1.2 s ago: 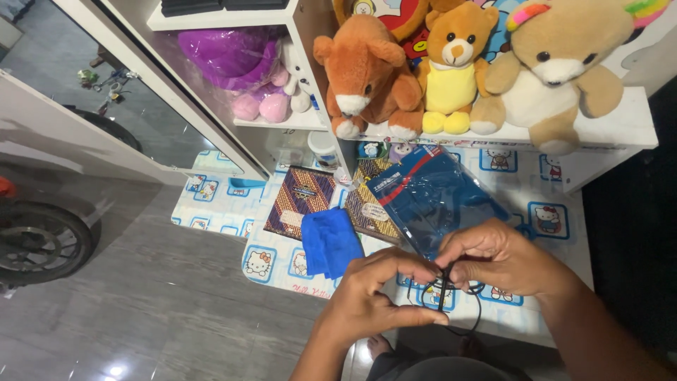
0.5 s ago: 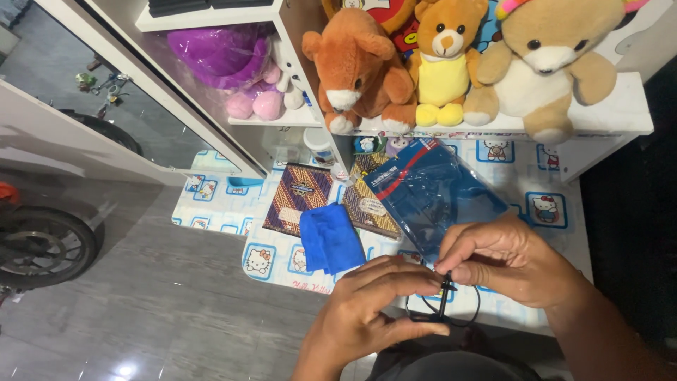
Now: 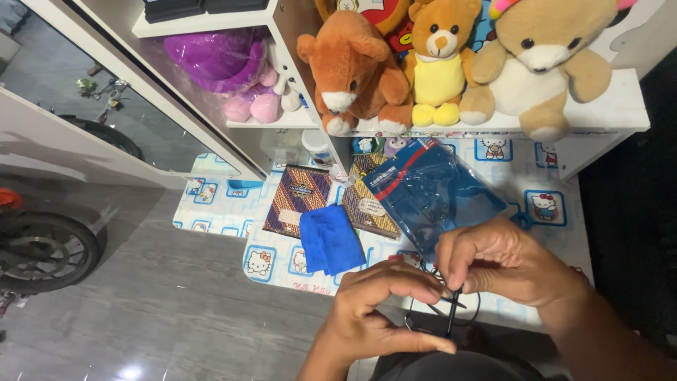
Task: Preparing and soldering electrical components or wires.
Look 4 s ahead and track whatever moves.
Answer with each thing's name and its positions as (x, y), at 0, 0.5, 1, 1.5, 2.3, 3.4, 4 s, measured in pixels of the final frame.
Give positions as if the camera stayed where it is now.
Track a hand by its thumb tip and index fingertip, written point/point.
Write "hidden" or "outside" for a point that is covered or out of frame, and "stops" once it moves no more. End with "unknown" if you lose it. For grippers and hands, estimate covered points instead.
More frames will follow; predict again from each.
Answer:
black cable with slim connector: (453, 311) (444, 303) (442, 300) (442, 297) (452, 306) (445, 302) (443, 295)
left hand: (447, 347)/(432, 296) (441, 340)/(428, 288) (440, 334)/(428, 282) (440, 329)/(427, 280) (449, 343)/(437, 292) (442, 336)/(429, 288) (442, 330)/(427, 282)
right hand: (456, 290)/(458, 288) (458, 282)/(445, 275) (449, 280)/(445, 280) (444, 273)/(437, 268) (457, 281)/(454, 281) (502, 235)/(448, 252) (501, 227)/(452, 237)

